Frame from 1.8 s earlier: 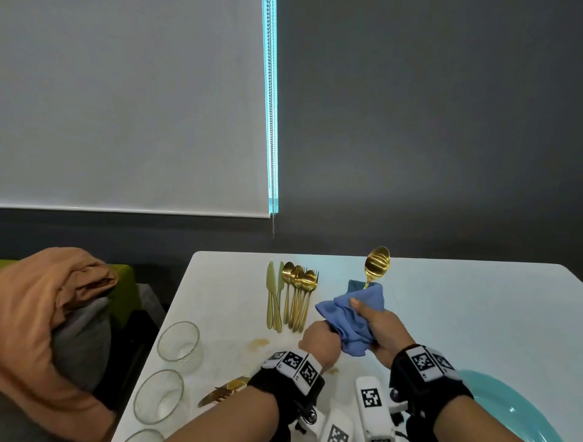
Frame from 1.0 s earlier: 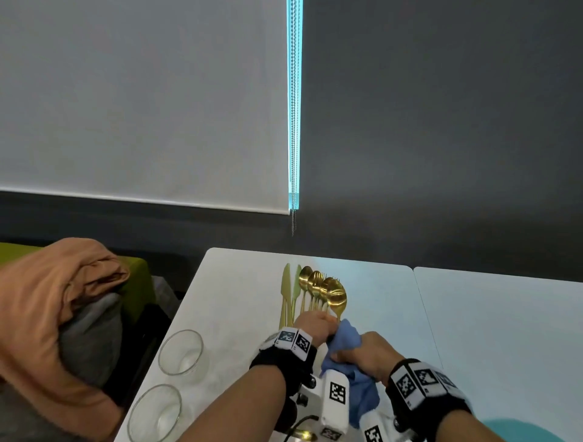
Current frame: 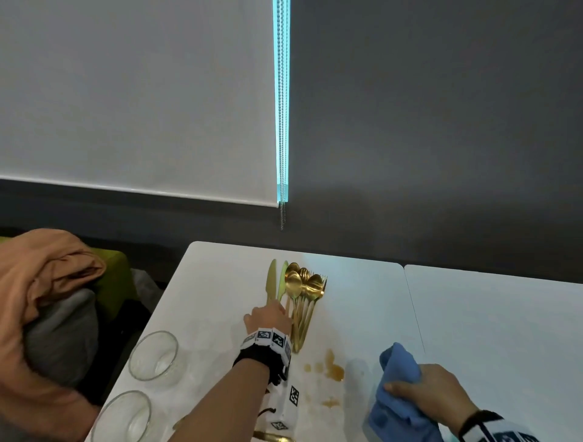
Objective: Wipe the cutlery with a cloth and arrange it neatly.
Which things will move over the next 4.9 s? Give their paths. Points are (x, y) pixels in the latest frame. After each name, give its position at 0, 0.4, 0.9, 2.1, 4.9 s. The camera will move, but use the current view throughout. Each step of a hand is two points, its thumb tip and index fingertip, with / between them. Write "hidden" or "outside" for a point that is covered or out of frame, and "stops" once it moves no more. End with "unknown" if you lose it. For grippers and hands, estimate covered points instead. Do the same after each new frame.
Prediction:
blue cloth: (399, 399) (370, 427) outside (366, 440) (348, 381)
gold fork: (201, 434) (201, 434) (201, 434) (349, 371) (335, 307)
left hand: (284, 315)/(283, 315) (253, 385)/(255, 381) (245, 402)/(248, 393) (357, 366)/(350, 368) (341, 315)/(337, 315)
right hand: (383, 379)/(399, 388) (352, 406)/(370, 415) (354, 436)/outside (342, 412)/(366, 425) (325, 353)/(340, 350)

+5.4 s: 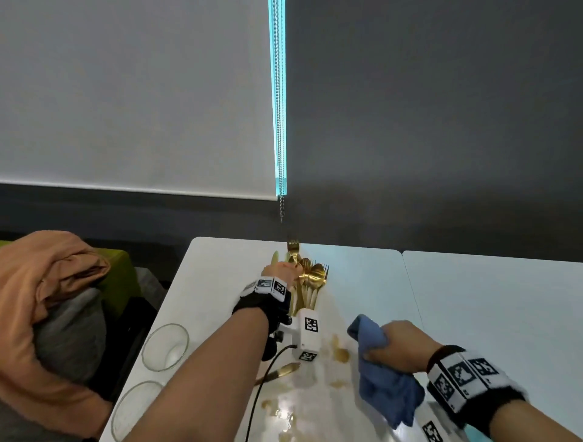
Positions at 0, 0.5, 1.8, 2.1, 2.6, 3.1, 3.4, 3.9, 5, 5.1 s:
blue cloth: (383, 374) (428, 376) outside outside (366, 396) (384, 412) (429, 409) (448, 340) (374, 340) (370, 340)
gold fork: (293, 262) (308, 279) (308, 295) (308, 295) hidden hidden hidden hidden hidden hidden
gold knife: (273, 375) hidden (287, 382) (305, 373) (362, 342) (345, 332) (350, 350) (367, 341) (400, 290) (397, 291)
left hand: (295, 275)/(292, 269) (308, 297)/(299, 300) (270, 382)/(271, 367) (291, 377)/(288, 379) (357, 338)/(353, 340) (341, 308)/(330, 308) (321, 309)/(307, 269) (320, 319)/(322, 319) (344, 340)/(345, 329) (337, 338)/(345, 334)
right hand: (364, 353)/(381, 359) (404, 354)/(423, 358) (378, 415)/(398, 420) (377, 407)/(391, 421) (352, 362)/(361, 377) (366, 381)/(376, 387) (399, 383)/(417, 381) (428, 321)/(443, 324) (363, 311)/(364, 323) (357, 313)/(360, 325)

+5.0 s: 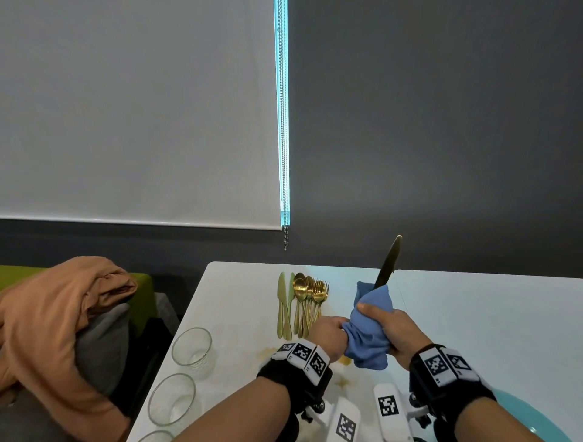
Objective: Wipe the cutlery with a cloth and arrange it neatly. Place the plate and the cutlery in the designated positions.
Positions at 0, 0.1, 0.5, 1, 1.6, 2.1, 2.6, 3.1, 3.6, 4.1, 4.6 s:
blue cloth: (368, 328) (365, 329) (365, 328) (354, 340) (342, 325) (362, 355) (378, 343) (358, 317) (339, 323) (245, 277) (225, 289)
gold knife: (382, 278) (380, 280) (379, 277) (342, 286) (328, 286) (289, 280) (288, 301) (278, 306) stops
left hand: (343, 330)/(344, 324) (338, 328)/(344, 328) (336, 332)/(335, 337) (344, 288)/(341, 296) (329, 293)/(321, 299) (286, 287)/(284, 286) (285, 315)/(278, 317) (342, 287)/(342, 299) (332, 300)/(331, 305) (242, 272)/(237, 270) (252, 315)/(238, 303)
right hand: (357, 303)/(359, 316) (352, 306)/(356, 319) (355, 306)/(358, 318) (332, 319)/(341, 324) (321, 313)/(328, 318) (341, 342)/(353, 339) (355, 324)/(368, 329) (345, 305)/(347, 300) (330, 314)/(344, 288) (366, 313)/(378, 302) (367, 319)/(374, 311)

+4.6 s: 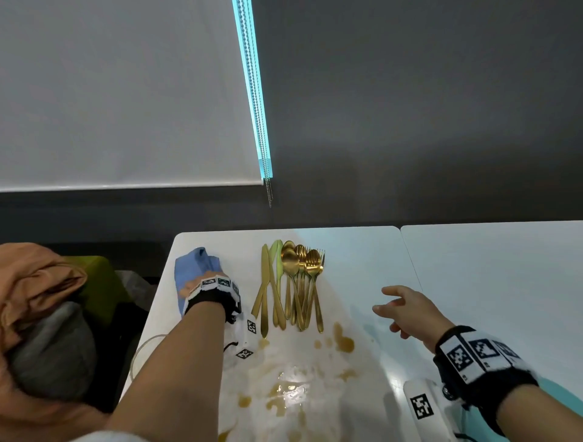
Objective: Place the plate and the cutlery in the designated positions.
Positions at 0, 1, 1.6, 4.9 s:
blue cloth: (196, 272) (201, 291) stops
teal plate: (528, 417) (528, 417) outside outside
left hand: (233, 302)/(216, 286) (422, 387)/(413, 359) (481, 422)/(466, 423) (572, 311)/(538, 319)
right hand: (375, 307)/(383, 291) outside/(575, 435) outside outside

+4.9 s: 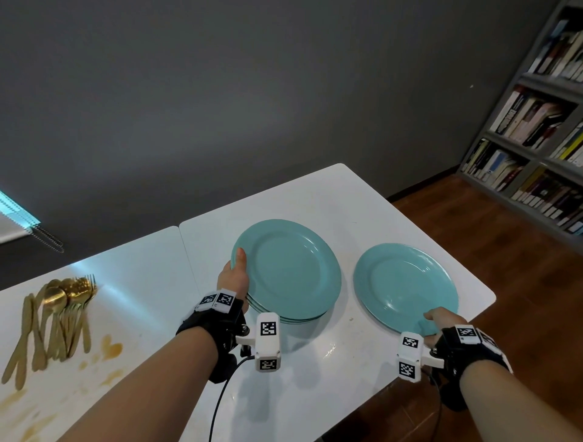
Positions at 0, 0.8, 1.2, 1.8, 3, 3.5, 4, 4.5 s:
teal plate: (287, 269) (261, 303) (241, 329) (271, 328) (294, 348) (277, 344) stops
teal plate: hidden hidden hidden (159, 350) (161, 331) (184, 322) (232, 273) (274, 219)
left hand: (239, 245)/(246, 258) (182, 290)/(199, 300) (140, 327)/(169, 336) (94, 339)/(113, 346) (73, 334)/(103, 336) (103, 309)/(133, 313) (179, 252)/(193, 262) (191, 228)/(210, 244)
right hand: (426, 318)/(431, 318) (295, 315)/(289, 320) (275, 361)/(271, 349) (296, 371)/(297, 358) (308, 394)/(313, 396) (292, 351)/(298, 353) (285, 263)/(285, 265) (313, 214)/(310, 212)

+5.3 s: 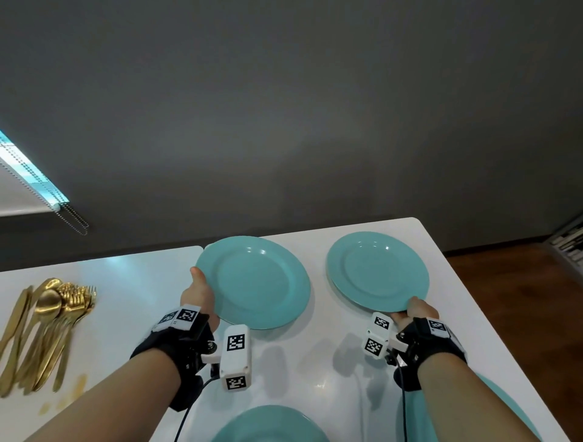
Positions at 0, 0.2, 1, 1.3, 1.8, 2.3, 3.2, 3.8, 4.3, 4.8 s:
teal plate: (271, 430) (271, 430) (271, 430) (271, 430) (271, 430) (271, 430) (271, 430) outside outside outside
teal plate: (253, 282) (256, 282) (267, 300) (251, 308) (247, 299) (244, 293) stops
left hand: (194, 264)/(212, 282) (199, 265)/(215, 282) (208, 275)/(224, 285) (199, 299)/(208, 300) (198, 305)/(202, 307) (200, 296)/(198, 300) (199, 396)/(197, 403) outside outside (71, 377)/(41, 397)
right hand: (403, 305)/(403, 299) (408, 291)/(407, 294) (325, 312)/(316, 305) (307, 318)/(303, 305) (291, 306)/(286, 296) (276, 303)/(279, 298) outside/(349, 421) outside outside (195, 397)/(208, 386)

